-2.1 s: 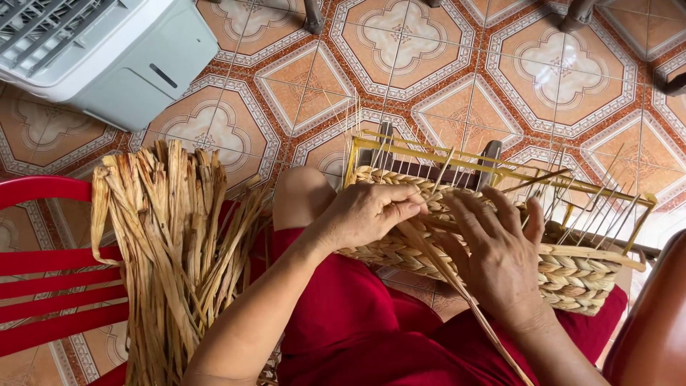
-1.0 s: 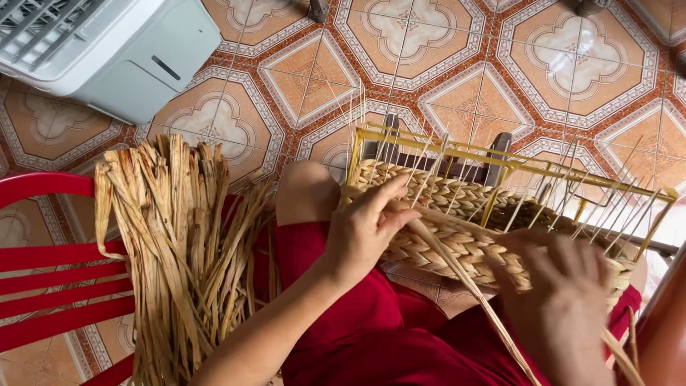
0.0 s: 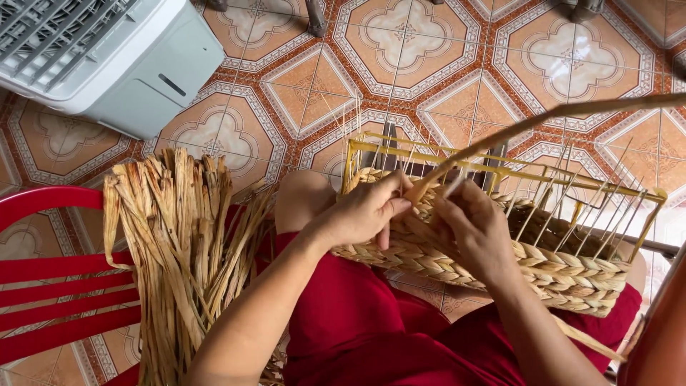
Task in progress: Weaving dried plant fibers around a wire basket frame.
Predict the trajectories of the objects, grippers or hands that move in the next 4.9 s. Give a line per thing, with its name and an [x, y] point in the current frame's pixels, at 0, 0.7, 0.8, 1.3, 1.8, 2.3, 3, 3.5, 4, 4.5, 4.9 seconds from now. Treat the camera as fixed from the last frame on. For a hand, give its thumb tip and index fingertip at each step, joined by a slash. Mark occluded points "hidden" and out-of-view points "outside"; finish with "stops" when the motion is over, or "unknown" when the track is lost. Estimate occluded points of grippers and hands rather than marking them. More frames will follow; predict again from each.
left hand: [408, 201]/[410, 199] [414, 197]/[419, 191] [401, 190]/[404, 184] [444, 227]/[444, 227] [430, 216]/[434, 204] [443, 222]/[452, 218] [427, 198]/[424, 191] [447, 223]/[450, 212] [437, 210]/[437, 208] [455, 209]/[457, 217] [445, 212]/[451, 191]
right hand: [440, 210]/[437, 214] [487, 249]/[497, 237] [480, 255]/[497, 229] [476, 239]/[474, 223] [460, 222]/[456, 214] [486, 240]/[501, 219] [599, 298]/[601, 283] [496, 258]/[494, 242] [462, 226]/[460, 214] [496, 244]/[515, 240] [479, 267]/[501, 248]

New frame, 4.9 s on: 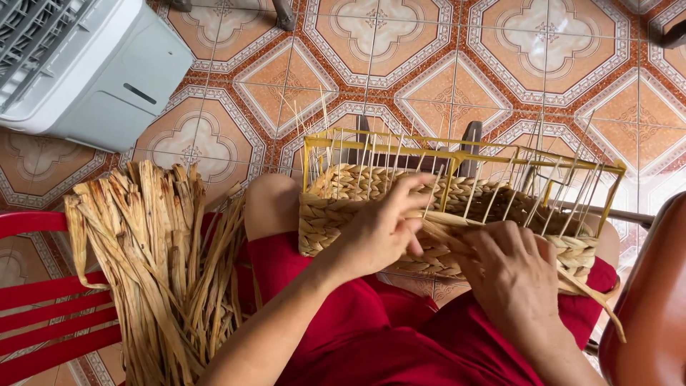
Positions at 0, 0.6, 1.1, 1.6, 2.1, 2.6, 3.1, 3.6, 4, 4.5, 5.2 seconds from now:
wire-frame woven basket: [456, 214] [453, 216] [452, 218] [455, 214] [456, 213] [451, 213] [441, 210] [444, 209] [447, 211] [444, 213] [440, 211]
left hand: [415, 206]/[420, 183] [438, 233]/[430, 232] [433, 206]/[432, 210] [435, 211]/[436, 212] [312, 191]/[315, 180] [331, 201]/[336, 190] [441, 224]/[452, 213] [431, 213]/[444, 211] [446, 236]/[459, 227] [442, 226]/[445, 220] [469, 215]/[479, 208]
right hand: [457, 257]/[477, 236] [451, 230]/[469, 212] [457, 205]/[461, 176] [469, 213]/[465, 197] [495, 250]/[495, 241] [649, 283]/[629, 269] [551, 247]/[576, 218] [520, 282]/[545, 256] [514, 274]/[512, 234] [468, 217]/[470, 206] [501, 251]/[507, 228]

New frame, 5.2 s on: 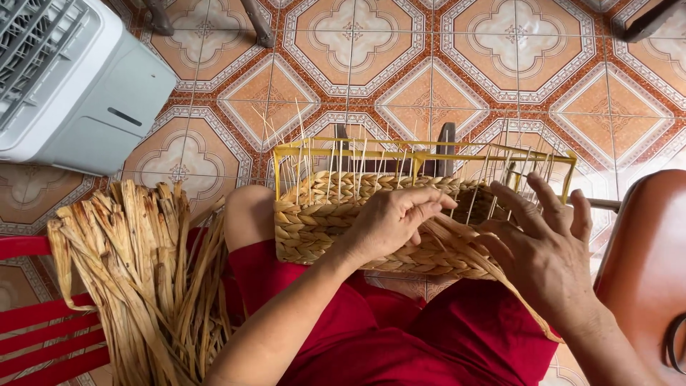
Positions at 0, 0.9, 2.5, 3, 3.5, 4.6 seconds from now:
wire-frame woven basket: [420, 209] [417, 208] [430, 214] [430, 214] [430, 214] [404, 209]
dried fiber strand: hidden hidden hidden [157, 259] [117, 151] [525, 246]
left hand: [443, 211]/[454, 204] [446, 219]/[446, 224] [256, 230]/[258, 216] [182, 266]/[178, 264] [101, 182]/[93, 169] [445, 219]/[444, 206]
right hand: [480, 245]/[485, 223] [462, 228]/[462, 216] unknown

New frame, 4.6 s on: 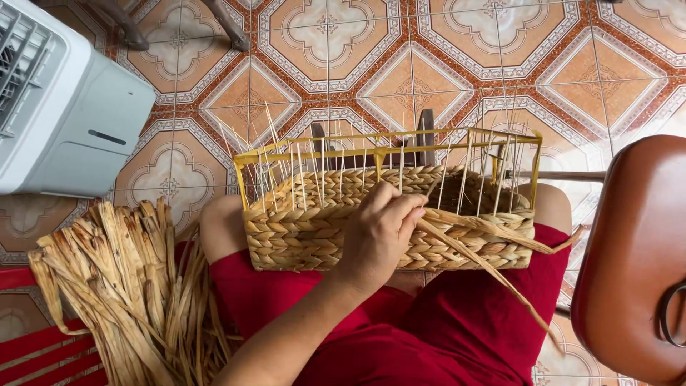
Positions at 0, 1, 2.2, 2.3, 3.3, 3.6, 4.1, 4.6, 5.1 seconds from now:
dried fiber strand: [504, 233] [543, 247] [533, 242] [532, 238] [553, 181] [552, 176] [552, 171] [519, 284] [528, 293]
left hand: [422, 212]/[420, 199] [428, 214]/[431, 208] [433, 203]/[437, 206] [414, 199]/[414, 196] [449, 214]/[445, 213] [452, 224]/[447, 216] [442, 220]/[439, 213] [454, 212]/[453, 215] [455, 201]/[458, 202]
right hand: [565, 273]/[562, 256] [467, 262]/[463, 248] [504, 233]/[505, 220] [504, 243]/[511, 223] [468, 246]/[473, 226] [474, 235]/[484, 213] [465, 215]/[460, 194] [502, 237]/[501, 208] [533, 239]/[561, 241]

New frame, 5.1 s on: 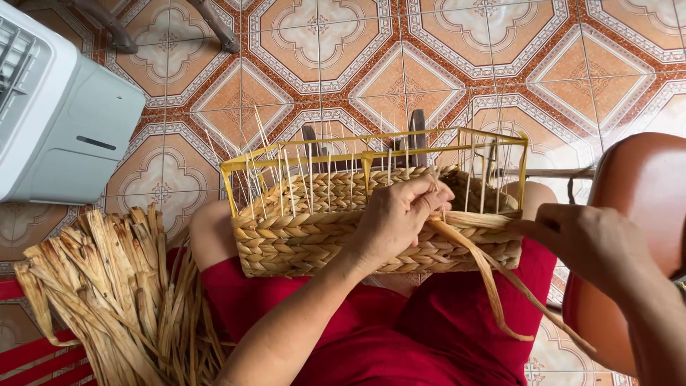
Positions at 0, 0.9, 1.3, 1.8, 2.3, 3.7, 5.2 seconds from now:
wire-frame woven basket: [375, 206] [373, 208] [370, 208] [370, 208] [368, 208] [362, 208] [360, 207]
dried fiber strand: [520, 287] [511, 201] [527, 143] [530, 135] [497, 219] [514, 251] [514, 150]
left hand: [445, 198]/[449, 199] [453, 207]/[447, 209] [452, 204]/[455, 197] [463, 207]/[454, 205] [456, 201]/[459, 206] [464, 204]/[463, 206] [474, 205]/[472, 194]
right hand: [525, 234]/[553, 235] [492, 225]/[487, 212] [503, 204]/[487, 200] [469, 252]/[462, 236] [518, 229]/[526, 221] [535, 209]/[526, 184] [497, 206]/[496, 196]

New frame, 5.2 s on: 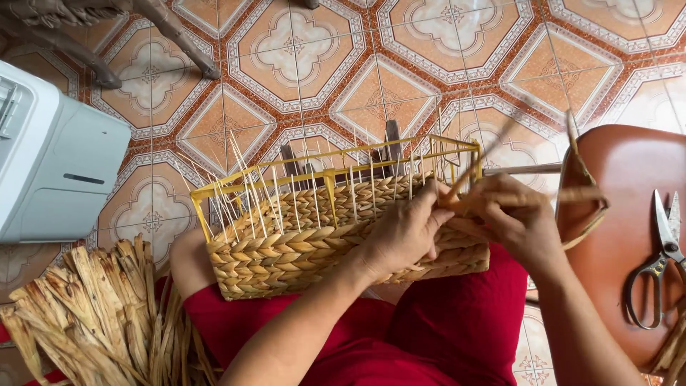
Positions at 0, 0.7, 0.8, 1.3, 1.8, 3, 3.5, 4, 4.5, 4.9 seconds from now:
wire-frame woven basket: [343, 220] [345, 218] [343, 221] [339, 221] [338, 221] [341, 221] [342, 223] [339, 221] [341, 220] [315, 177]
dried fiber strand: [488, 153] [491, 218] [488, 219] [516, 248] [483, 219] [534, 239] [534, 239] hidden hidden hidden
left hand: [453, 210]/[450, 199] [467, 206]/[473, 203] [456, 209]/[454, 194] [481, 232]/[484, 209] [472, 214]/[461, 213] [463, 223]/[467, 211] [479, 235]/[472, 203] [467, 212]/[476, 196] [489, 195]/[480, 182] [403, 67]/[393, 62]
right hand: [478, 209]/[477, 199] [497, 223]/[503, 210] [504, 221]/[508, 205] [548, 237]/[542, 216] [465, 188]/[477, 169] [593, 175]/[584, 188] [656, 198]/[645, 190] [495, 246]/[497, 220] [484, 195]/[478, 188] [528, 184]/[522, 166]

